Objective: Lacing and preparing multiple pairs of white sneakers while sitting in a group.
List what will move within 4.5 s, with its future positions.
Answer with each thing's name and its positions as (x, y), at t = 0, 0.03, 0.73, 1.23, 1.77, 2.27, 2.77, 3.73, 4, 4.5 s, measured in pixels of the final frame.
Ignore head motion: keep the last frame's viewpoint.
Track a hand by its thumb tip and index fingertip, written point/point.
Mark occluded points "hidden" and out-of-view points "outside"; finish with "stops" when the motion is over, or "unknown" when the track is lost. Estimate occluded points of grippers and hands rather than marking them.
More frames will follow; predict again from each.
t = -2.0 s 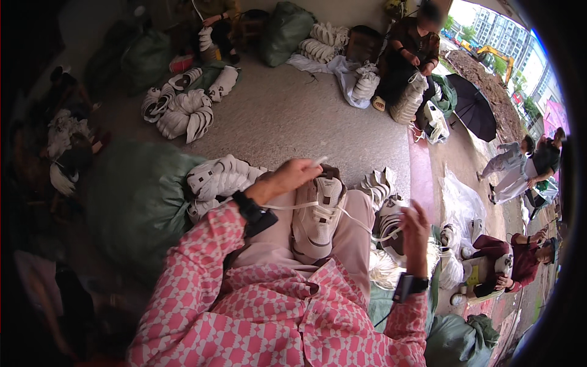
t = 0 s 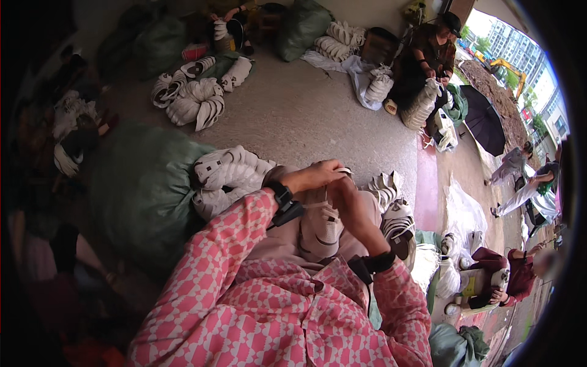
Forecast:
white sneaker with brown lining: (321, 222) (323, 221) (330, 209) (329, 212) stops
white shoelace: (321, 206) (325, 204) (299, 182) (333, 203) (331, 204) (323, 189) (312, 186) (309, 196) (313, 206) (321, 207)
left hand: (343, 179)/(345, 174) (344, 179)/(347, 171) (244, 152)/(248, 152) (330, 196)/(335, 193) (329, 191)/(329, 189) (311, 174)/(303, 170) (260, 157)/(257, 179) (318, 180)/(324, 162) (327, 189)/(327, 187) (329, 193)/(327, 191)
right hand: (334, 196)/(334, 190) (344, 188)/(343, 184) (365, 195)/(364, 191) (347, 210)/(344, 202) (344, 198)/(344, 196) (344, 202)/(345, 195) (353, 201)/(352, 192) (325, 224)/(331, 194) (322, 234)/(330, 195) (322, 235)/(328, 198)

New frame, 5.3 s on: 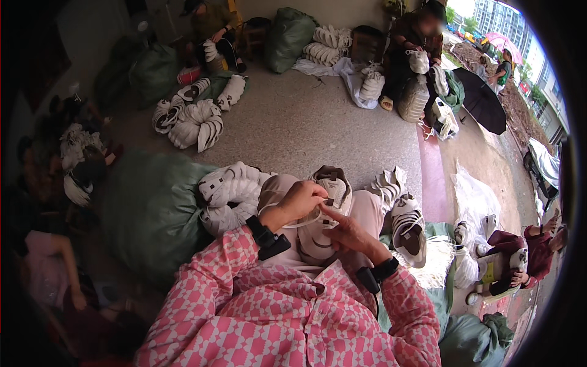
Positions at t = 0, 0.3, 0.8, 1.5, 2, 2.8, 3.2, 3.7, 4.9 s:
white shoelace: (315, 217) (321, 209) (318, 209) (314, 215) (313, 215) (324, 206) (325, 208) (328, 207) (344, 203)
right hand: (326, 232)/(324, 206) (327, 232)/(323, 205) (327, 231)/(323, 204) (326, 231)/(322, 204) (326, 231)/(321, 205) (338, 206)/(335, 204) (338, 204)/(336, 203) (340, 201)/(339, 203) (368, 214)/(368, 201)

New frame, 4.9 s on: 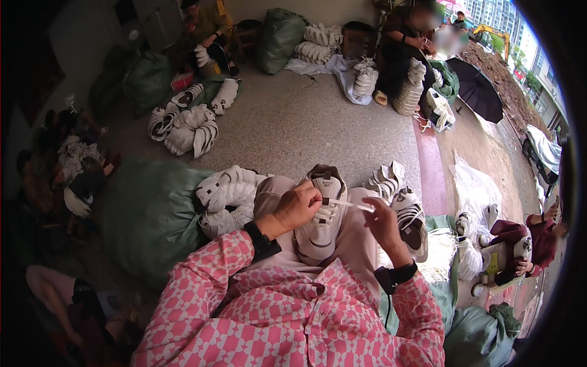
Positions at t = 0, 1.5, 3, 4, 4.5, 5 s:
white shoelace: (340, 204) (360, 212) (331, 209) (301, 197) (326, 201) (327, 206)
left hand: (318, 203)/(316, 201) (337, 197)/(337, 192) (326, 204)/(327, 197) (235, 147)/(230, 142) (321, 199)/(322, 191) (330, 194)/(324, 192)
right hand: (365, 213)/(365, 200) (440, 230)/(440, 226) (335, 204)/(337, 190) (341, 201)/(341, 193) (342, 205)/(344, 205) (349, 210)/(348, 212)

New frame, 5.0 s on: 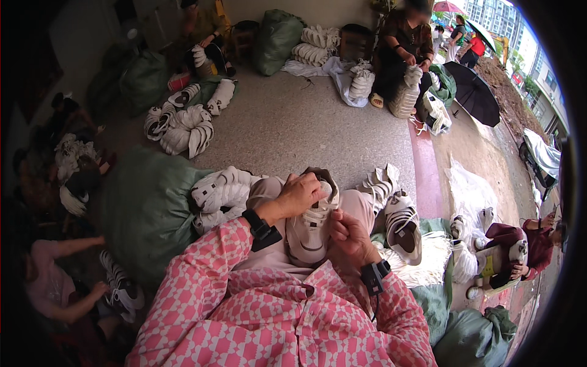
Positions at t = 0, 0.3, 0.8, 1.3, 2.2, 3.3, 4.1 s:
white shoelace: (319, 207) (310, 200) (309, 202) (314, 205) (304, 209) (300, 209) (308, 209)
left hand: (322, 196)/(316, 194) (296, 170)/(297, 175) (287, 193)/(294, 193) (179, 193)/(185, 189) (298, 202)/(296, 209) (298, 206)/(306, 193) (310, 208)/(306, 205)
right hand: (341, 211)/(340, 214) (340, 202)/(338, 200) (332, 194)/(332, 197) (439, 248)/(435, 246) (311, 216)/(310, 204) (316, 200)/(313, 195) (342, 164)/(337, 170)

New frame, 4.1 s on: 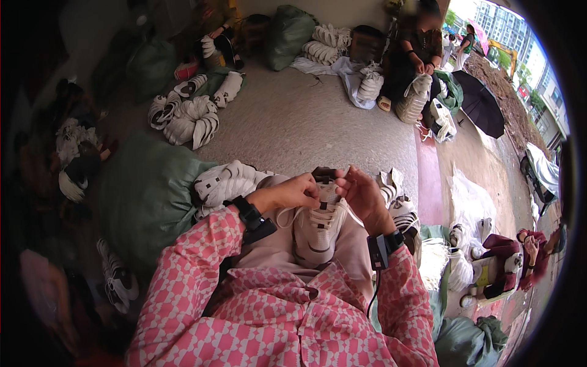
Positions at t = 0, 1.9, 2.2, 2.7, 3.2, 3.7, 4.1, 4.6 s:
white shoelace: (317, 209) (336, 202) (333, 202) (337, 205) (340, 204) (340, 199) (338, 190) (328, 200)
left hand: (319, 208)/(315, 204) (311, 211)/(308, 207) (311, 213)/(309, 206) (311, 212)/(308, 206) (318, 209)/(317, 205) (337, 204)/(339, 197) (333, 195)/(331, 187) (323, 191)/(326, 180)
right hand: (354, 167)/(349, 172) (384, 176)/(387, 165) (340, 210)/(339, 207) (339, 225)/(338, 219) (344, 213)/(347, 213) (354, 185)/(350, 191) (366, 191)/(362, 188) (339, 213)/(339, 216)

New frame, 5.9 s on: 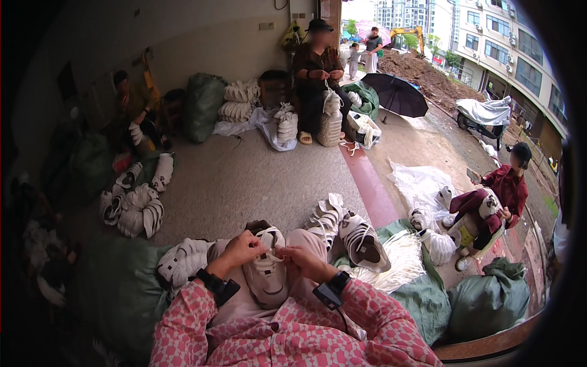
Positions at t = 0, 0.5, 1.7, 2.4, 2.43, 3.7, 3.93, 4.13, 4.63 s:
white shoelace: (271, 248) (268, 248) (245, 246) (245, 243) (245, 243) (261, 248) (262, 249) stops
left hand: (266, 250)/(259, 250) (262, 244)/(256, 248) (188, 246)/(188, 246) (181, 221)/(185, 221) (180, 222)/(184, 221) (251, 234)/(255, 234) stops
right hand: (280, 247)/(278, 255) (287, 249)/(289, 254) (270, 231)/(277, 238) (269, 230)/(276, 238) (269, 230)/(276, 238) (269, 227)/(272, 228) (272, 228)/(272, 231) (286, 233)/(283, 234) (294, 235)/(288, 237)

